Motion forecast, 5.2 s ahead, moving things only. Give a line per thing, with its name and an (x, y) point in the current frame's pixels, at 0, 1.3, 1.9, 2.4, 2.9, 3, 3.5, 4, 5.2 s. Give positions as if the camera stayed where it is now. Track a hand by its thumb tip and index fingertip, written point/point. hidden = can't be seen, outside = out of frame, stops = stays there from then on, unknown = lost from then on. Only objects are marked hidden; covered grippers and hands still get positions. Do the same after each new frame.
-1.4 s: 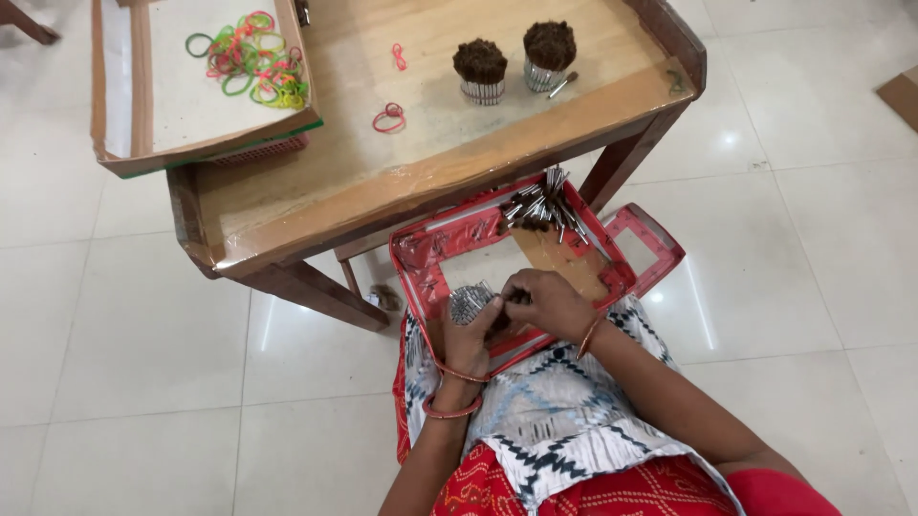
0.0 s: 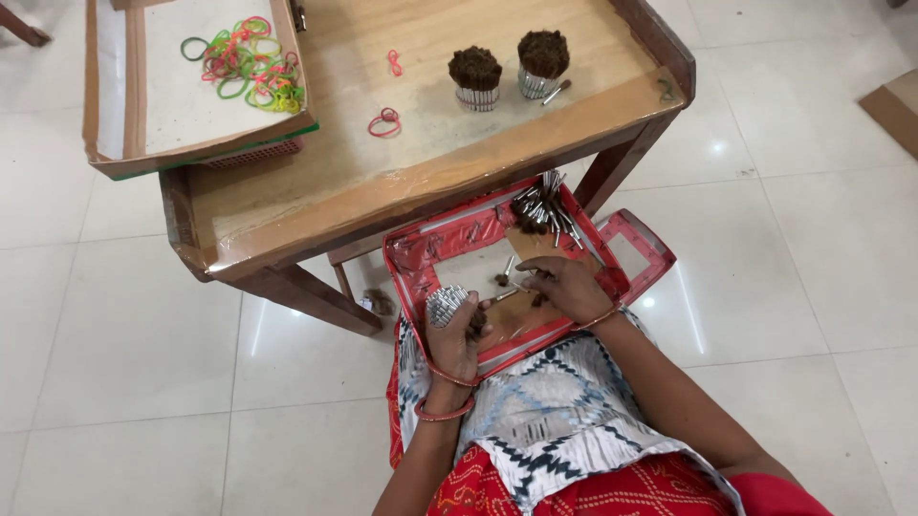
bundle of brush heads with silver ferrules: (449, 305) (469, 306) (457, 303) hidden hidden hidden (460, 305) (465, 308) (478, 304)
small brush head with silver ferrule: (505, 271) (505, 271) (492, 251) hidden hidden hidden hidden hidden hidden
left hand: (473, 296)/(463, 290) (489, 304)/(489, 296) (479, 296)/(483, 294) unknown
right hand: (528, 283)/(525, 271) (513, 296)/(507, 286) (492, 268)/(488, 257) (508, 361)/(491, 313) (489, 369)/(471, 356) (510, 374)/(481, 352) (534, 287)/(543, 277) (508, 304)/(506, 294) (522, 235)/(528, 191)

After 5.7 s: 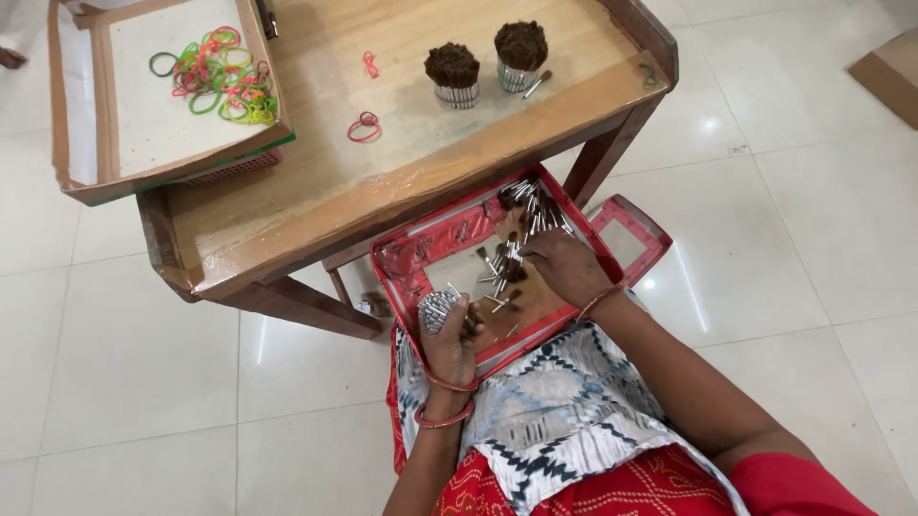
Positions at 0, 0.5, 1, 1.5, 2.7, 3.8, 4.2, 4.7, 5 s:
bundle of brush heads with silver ferrules: (440, 308) (439, 312) (449, 313) (464, 334) (443, 314) (445, 308) (436, 316) (434, 315) (448, 310)
left hand: (465, 302)/(461, 297) (462, 303)/(458, 300) (474, 306)/(465, 297) (499, 334)/(490, 304) (470, 306)/(457, 297) (467, 303)/(457, 294) (464, 305)/(451, 297) (459, 303)/(448, 297) (472, 305)/(459, 296)
right hand: (530, 255)/(521, 250) (500, 260)/(499, 259) (486, 330)/(487, 303) (491, 364)/(450, 316) (490, 286)/(487, 280) (488, 292)/(492, 288) (505, 284)/(509, 276) (496, 307)/(498, 295) (490, 302)/(495, 300)

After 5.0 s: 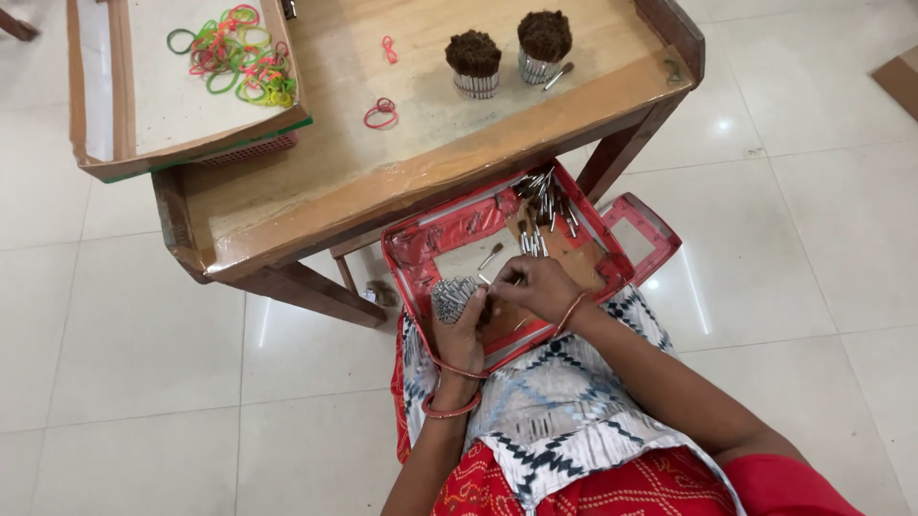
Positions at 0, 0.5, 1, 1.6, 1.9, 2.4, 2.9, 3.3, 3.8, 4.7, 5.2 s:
bundle of brush heads with silver ferrules: (456, 298) (470, 324) (474, 323) (452, 302) (448, 303) (464, 301) (448, 305) (461, 303) (469, 329) (457, 301) (456, 299)
left hand: (481, 294)/(468, 284) (506, 323)/(493, 290) (507, 325)/(499, 296) (477, 295)/(466, 284) (473, 295)/(464, 286) (489, 300)/(472, 286) (473, 291)/(464, 287) (487, 303)/(476, 291) (507, 329)/(496, 297) (484, 293)/(471, 284) (484, 293)/(472, 286)
right hand: (498, 292)/(503, 291) (494, 350)/(457, 306) (498, 345)/(467, 296) (519, 284)/(528, 275) (514, 297)/(520, 289) (503, 305)/(503, 297) (495, 276)/(500, 272) (492, 338)/(480, 282) (498, 347)/(457, 316) (530, 281)/(530, 273) (508, 318)/(506, 304)

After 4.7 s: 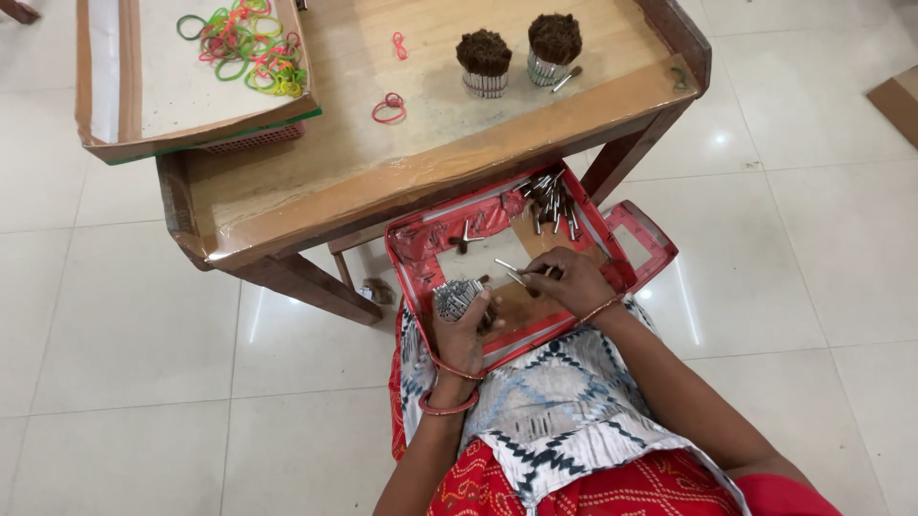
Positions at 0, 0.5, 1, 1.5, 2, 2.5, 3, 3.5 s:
bundle of brush heads with silver ferrules: (458, 298) (457, 296) (452, 299) (454, 295) (439, 302) (441, 305) (462, 297) (460, 296)
small brush head with silver ferrule: (465, 236) (465, 236) (465, 236) (465, 236) (465, 236) (478, 260) (493, 286) (491, 289)
left hand: (485, 291)/(472, 282) (485, 291)/(472, 283) (479, 294)/(471, 287) (479, 293)/(465, 283) (465, 292)/(449, 285) (465, 293)/(460, 291) (479, 297)/(479, 293) (480, 299)/(482, 293)
right hand: (530, 280)/(531, 272) (508, 316)/(507, 303) (493, 304)/(487, 258) (495, 296)/(493, 285) (482, 286)/(486, 280) (472, 256)/(466, 247) (512, 306)/(499, 289) (513, 320)/(499, 307)

